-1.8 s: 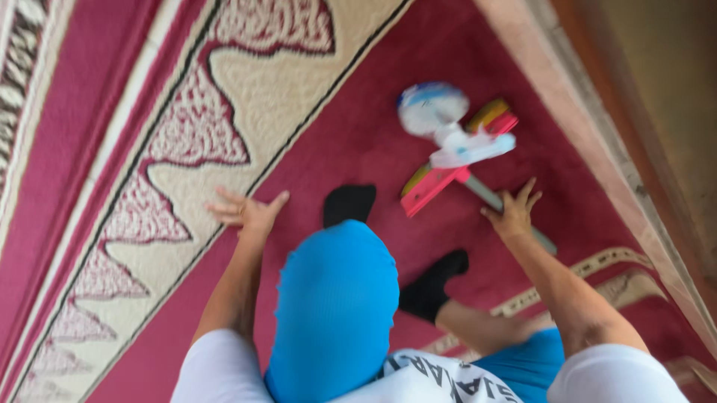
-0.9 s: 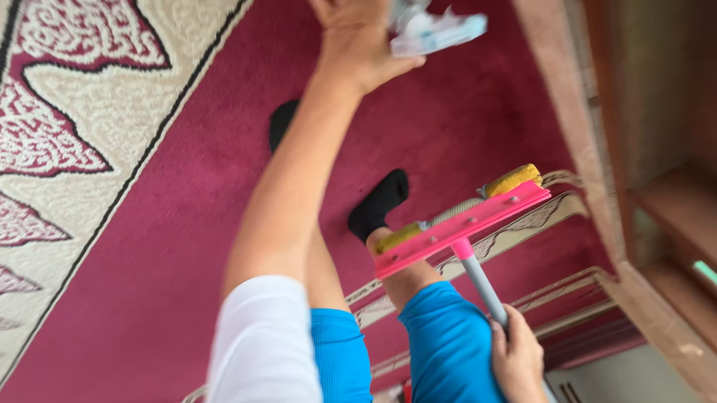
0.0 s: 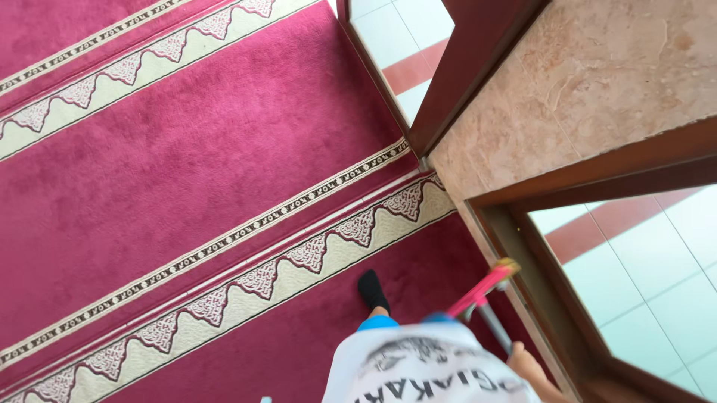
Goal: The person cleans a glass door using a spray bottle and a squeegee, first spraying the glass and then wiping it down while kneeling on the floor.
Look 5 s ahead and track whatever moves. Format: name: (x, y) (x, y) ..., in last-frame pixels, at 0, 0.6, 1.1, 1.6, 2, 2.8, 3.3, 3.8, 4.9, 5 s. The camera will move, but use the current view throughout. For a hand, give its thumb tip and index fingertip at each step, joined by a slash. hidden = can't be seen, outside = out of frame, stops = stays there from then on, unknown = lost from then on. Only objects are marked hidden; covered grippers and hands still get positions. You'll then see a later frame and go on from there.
spray bottle with blue liquid: (267, 400) (244, 376) outside hidden hidden hidden hidden hidden hidden hidden
pink squeegee with gray handle: (484, 305) (538, 299) (527, 250) (502, 294) (464, 275) (542, 340) (559, 372) (565, 348) (650, 374) outside
left hand: (292, 329)/(283, 320) (252, 307)/(242, 294) (235, 341)/(214, 334) unknown
right hand: (503, 341)/(501, 332) (503, 338)/(505, 328) (540, 301)/(545, 292) (524, 301)/(531, 297) (501, 322)/(507, 322) (504, 337)/(499, 343) (521, 351)/(517, 354) (520, 338)/(519, 342) (582, 385)/(604, 391) outside

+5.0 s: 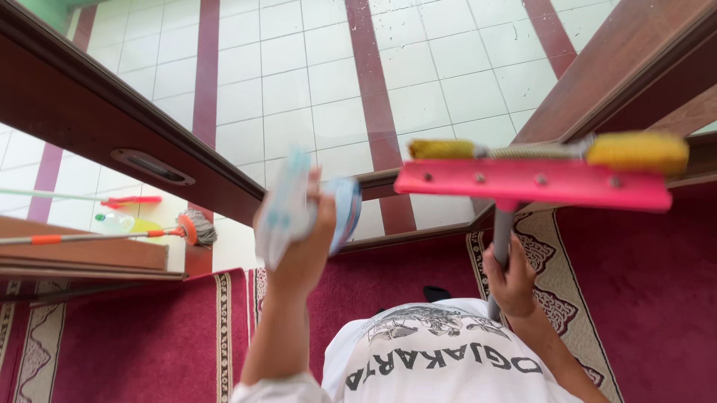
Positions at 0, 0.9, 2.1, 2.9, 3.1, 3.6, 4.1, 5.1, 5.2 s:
spray bottle with blue liquid: (310, 210) (343, 286) (385, 271) (384, 281) (380, 282) (386, 283) (381, 282) (366, 301) (365, 302)
pink squeegee with gray handle: (509, 206) (495, 44) (536, 106) (522, 118) (557, 42) (544, 54) (490, 116) (565, 1) (497, 91)
left hand: (324, 195)/(320, 180) (354, 282)/(345, 267) (393, 266)/(387, 259) (393, 276)/(387, 263) (390, 278)/(383, 266) (394, 280)/(388, 270) (390, 279)/(383, 266) (376, 297)/(366, 284) (373, 299)/(365, 287)
right hand: (488, 254)/(502, 236) (474, 127)/(500, 94) (579, 6)/(566, 21) (557, 13)/outside (520, 100)/(550, 71) (532, 51)/(580, 8) (468, 172)/(491, 151) (541, 23)/outside outside

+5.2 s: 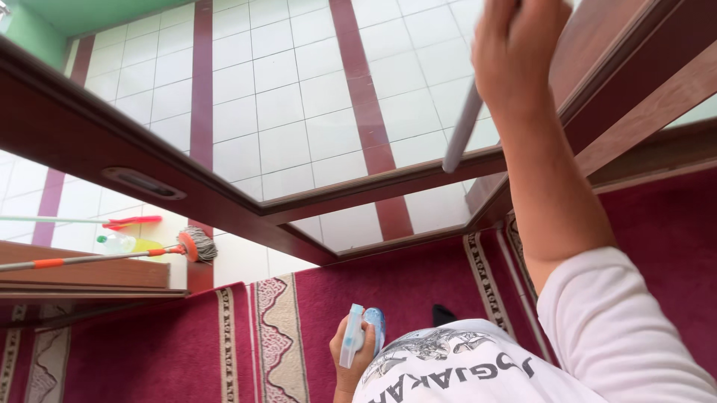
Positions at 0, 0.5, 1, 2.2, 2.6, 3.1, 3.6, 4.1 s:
spray bottle with blue liquid: (361, 331) (341, 338) (340, 340) (335, 348) (338, 345) (348, 337) (353, 327) (360, 319)
pink squeegee with gray handle: (466, 121) (436, 121) (416, 158) (374, 156) (397, 113) (439, 135) (487, 101) (496, 157)
left hand: (368, 327)/(359, 315) (351, 334)/(342, 321) (349, 335)/(341, 324) (344, 344)/(336, 330) (348, 339)/(342, 331) (358, 332)/(350, 319) (363, 322)/(356, 311) (369, 313)/(361, 301)
right hand: outside (421, 183)/(438, 160) (425, 37)/(430, 51) (373, 211)/(384, 193) (392, 128)/(405, 99) (437, 197)/(447, 173) (471, 143)/(487, 119) (511, 86)/(534, 54)

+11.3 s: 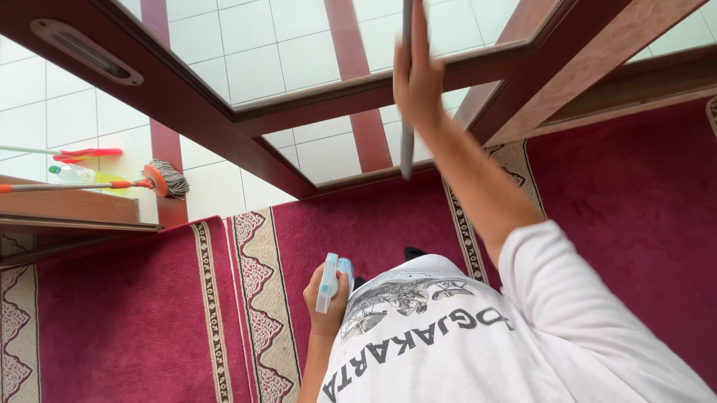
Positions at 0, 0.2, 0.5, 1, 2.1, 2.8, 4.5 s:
spray bottle with blue liquid: (334, 279) (332, 278) (327, 280) (326, 282) (325, 277) (325, 267) (325, 276)
pink squeegee with gray handle: (408, 45) (392, 93) (391, 60) (342, 98) (381, 71) outside (392, 11)
left hand: (343, 274)/(335, 263) (342, 274)/(333, 264) (337, 274)/(331, 265) (337, 276)/(330, 266) (337, 272)/(329, 265) (335, 264)/(325, 250) (334, 271)/(325, 258)
right hand: (404, 43)/(421, 8) outside (386, 131)/(399, 105) outside/(318, 0) (382, 137)/(392, 114) (458, 4)/outside outside

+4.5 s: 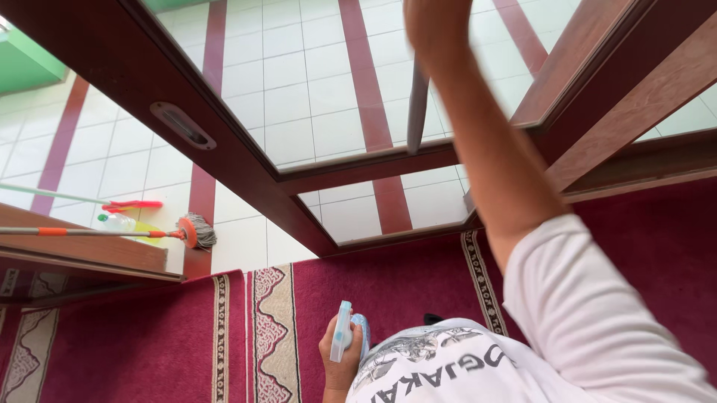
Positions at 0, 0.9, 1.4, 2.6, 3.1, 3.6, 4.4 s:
spray bottle with blue liquid: (348, 329) (346, 330) (347, 324) (345, 329) (347, 333) (353, 334) (354, 349)
pink squeegee with gray handle: (418, 103) (420, 141) (427, 108) (375, 183) (403, 155) (467, 184) hidden
left hand: (357, 325)/(349, 311) (356, 327)/(349, 314) (358, 322)/(351, 311) (355, 324)/(348, 313) (357, 327)/(349, 313) (362, 329)/(354, 316) (364, 347)/(358, 334)
right hand: outside (431, 57)/(436, 56) (417, 170)/(432, 148) (349, 107)/(360, 79) (420, 202)/(420, 181) (478, 130)/(478, 126) unknown

